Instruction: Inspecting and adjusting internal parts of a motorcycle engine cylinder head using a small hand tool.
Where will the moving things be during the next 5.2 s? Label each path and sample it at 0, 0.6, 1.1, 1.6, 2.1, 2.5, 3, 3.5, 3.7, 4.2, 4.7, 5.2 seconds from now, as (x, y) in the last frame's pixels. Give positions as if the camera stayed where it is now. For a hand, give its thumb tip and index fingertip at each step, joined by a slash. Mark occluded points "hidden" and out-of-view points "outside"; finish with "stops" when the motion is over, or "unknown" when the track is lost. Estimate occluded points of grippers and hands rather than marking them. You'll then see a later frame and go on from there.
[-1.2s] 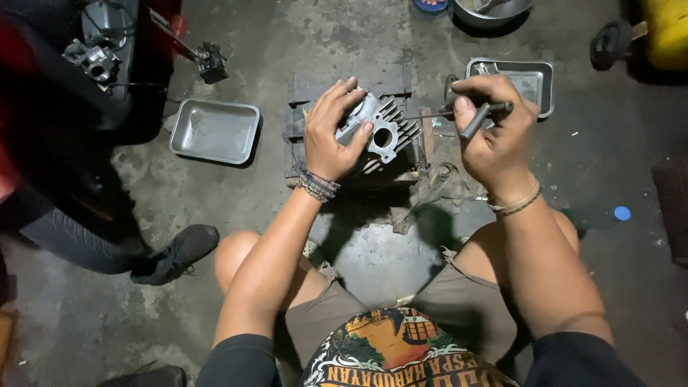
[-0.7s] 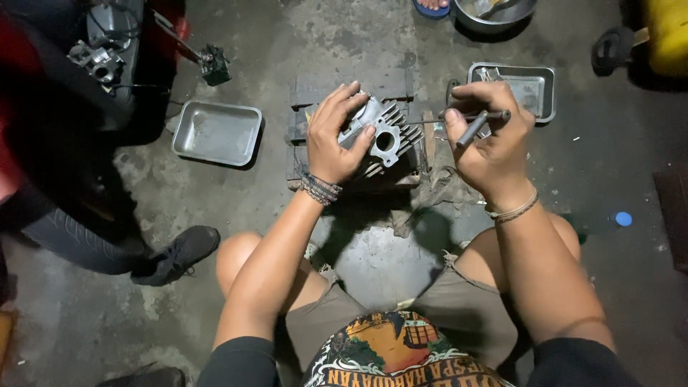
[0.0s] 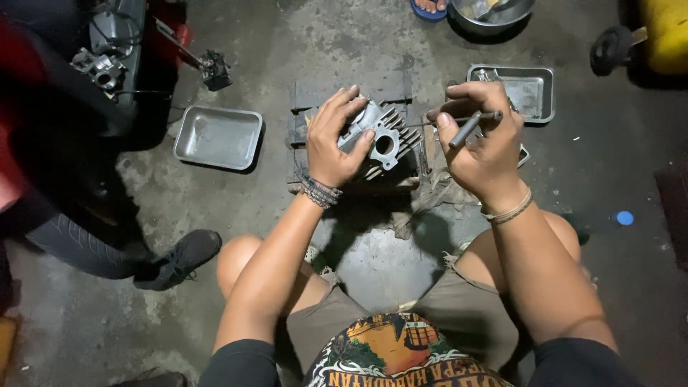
metal T-handle tool with thin shaft: (463, 120) (462, 119) (497, 104) (490, 120) (471, 122) (474, 120) (485, 125) (483, 121) (459, 124) (467, 128) (469, 130) (475, 135)
left hand: (377, 131)/(367, 99) (376, 131)/(367, 99) (373, 132)/(366, 101) (373, 132)/(366, 102) (379, 135)/(370, 102) (381, 136)/(371, 102) (383, 139)/(373, 106) (386, 141)/(376, 108) (386, 143)/(377, 109) (384, 138)/(375, 106) stops
right hand: (444, 109)/(450, 92) (442, 109)/(451, 88) (483, 97)/(494, 78) (471, 113)/(481, 90) (454, 111)/(452, 100) (456, 108)/(455, 98) (473, 107)/(472, 92) (464, 104)/(463, 94) (443, 111)/(442, 104) (454, 114)/(453, 103) (449, 114)/(455, 99) (461, 117)/(455, 104)

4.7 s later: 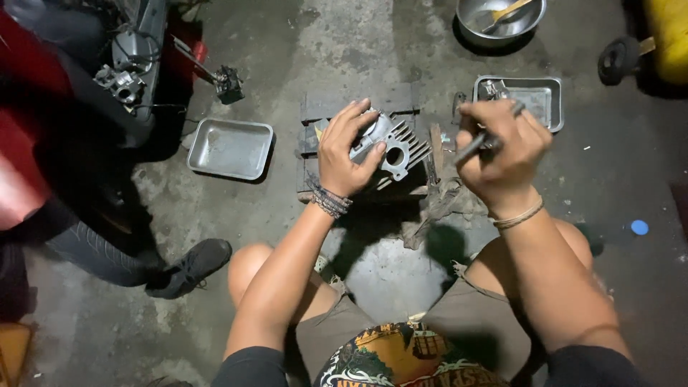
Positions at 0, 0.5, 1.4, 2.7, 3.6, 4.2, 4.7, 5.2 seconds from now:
metal T-handle tool with thin shaft: (475, 140) (481, 144) (462, 148) (480, 157) (490, 136) (479, 142) (491, 140) (486, 157)
right hand: (455, 124)/(460, 110) (466, 127)/(461, 114) (449, 136)/(442, 128) (465, 126)/(461, 129) (482, 125)/(484, 101) (465, 127)/(468, 115) (475, 124)/(480, 114) (464, 130)/(459, 135)

